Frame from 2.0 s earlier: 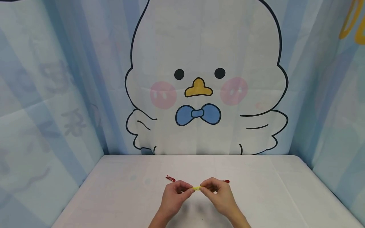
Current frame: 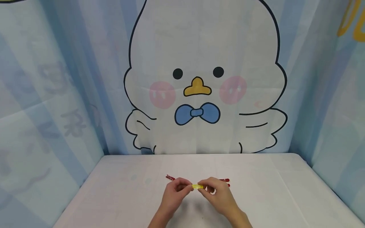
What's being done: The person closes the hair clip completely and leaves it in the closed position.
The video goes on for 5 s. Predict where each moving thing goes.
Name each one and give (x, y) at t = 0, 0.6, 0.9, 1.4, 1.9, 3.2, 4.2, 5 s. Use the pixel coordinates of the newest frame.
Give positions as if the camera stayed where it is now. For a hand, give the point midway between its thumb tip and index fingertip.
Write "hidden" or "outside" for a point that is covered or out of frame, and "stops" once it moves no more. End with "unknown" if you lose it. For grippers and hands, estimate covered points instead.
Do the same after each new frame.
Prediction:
yellow hair clip: (197, 187) (196, 187) (199, 185) (207, 184) (215, 183) (223, 192) stops
red hair clip: hidden hidden (171, 205) (171, 205) (171, 205) (171, 205) (172, 207) (170, 193)
left hand: (193, 183) (191, 184) (184, 185) (174, 191) (168, 194) (168, 203) (169, 206) (167, 191)
right hand: (199, 186) (200, 186) (202, 185) (211, 184) (219, 183) (227, 189) (227, 188) (227, 181)

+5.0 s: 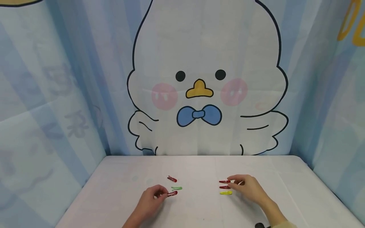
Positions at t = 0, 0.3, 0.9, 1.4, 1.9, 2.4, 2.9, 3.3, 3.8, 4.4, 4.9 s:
red hair clip: (172, 194) (173, 190) (182, 188) (189, 186) (194, 186) stops
left hand: (169, 192) (169, 188) (179, 186) (185, 182) (190, 183) (193, 185) stops
right hand: (228, 182) (225, 180) (216, 180) (205, 183) (199, 185) (199, 187) stops

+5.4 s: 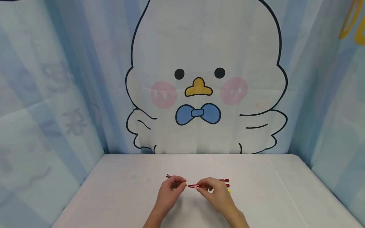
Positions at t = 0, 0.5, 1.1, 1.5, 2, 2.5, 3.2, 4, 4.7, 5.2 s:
red hair clip: (194, 186) (198, 181) (208, 172) (214, 170) (221, 171) (222, 175) stops
green hair clip: hidden (175, 187) (175, 187) (175, 187) (175, 187) (175, 187) (175, 187) (173, 179) (176, 180) (184, 184)
left hand: (188, 181) (173, 177) (170, 181) (171, 183) (171, 185) (172, 185) (171, 185) (169, 178) (172, 177) (180, 182)
right hand: (199, 186) (202, 182) (211, 173) (218, 170) (224, 172) (225, 174) (225, 174) (227, 172) (215, 177) (203, 179)

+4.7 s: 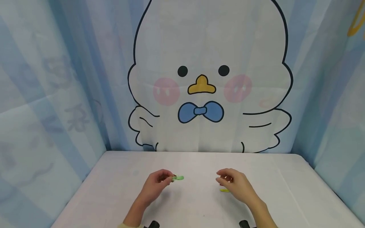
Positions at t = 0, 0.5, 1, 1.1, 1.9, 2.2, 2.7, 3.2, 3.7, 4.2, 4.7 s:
green hair clip: (178, 178) (186, 183) (192, 187) (192, 187) (192, 187) (193, 186) (193, 187) (194, 186) (194, 187) (195, 185) (202, 182)
left hand: (174, 175) (182, 180) (188, 183) (189, 183) (190, 183) (191, 184) (192, 184) (191, 185) (191, 183) (187, 182) (178, 177)
right hand: (218, 176) (206, 178) (197, 183) (197, 184) (196, 184) (198, 184) (198, 184) (198, 184) (196, 186) (198, 186) (204, 182)

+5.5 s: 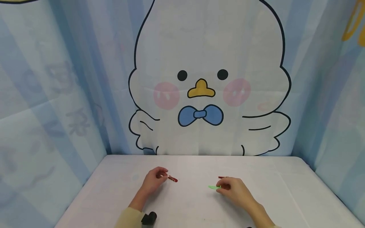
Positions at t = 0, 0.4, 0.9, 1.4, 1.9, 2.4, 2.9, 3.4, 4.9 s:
green hair clip: (215, 187) (219, 190) (226, 195) (227, 198) stops
red hair clip: (173, 179) (173, 179) (173, 179) (173, 178) (173, 179) (172, 175) (171, 173) (178, 176) (193, 188)
left hand: (169, 174) (170, 173) (171, 176) (171, 177) (171, 178) (169, 175) (169, 172) (175, 174) (189, 184)
right hand: (217, 188) (222, 191) (228, 195) (231, 197) (231, 197) (230, 192) (227, 184) (220, 180) (197, 184)

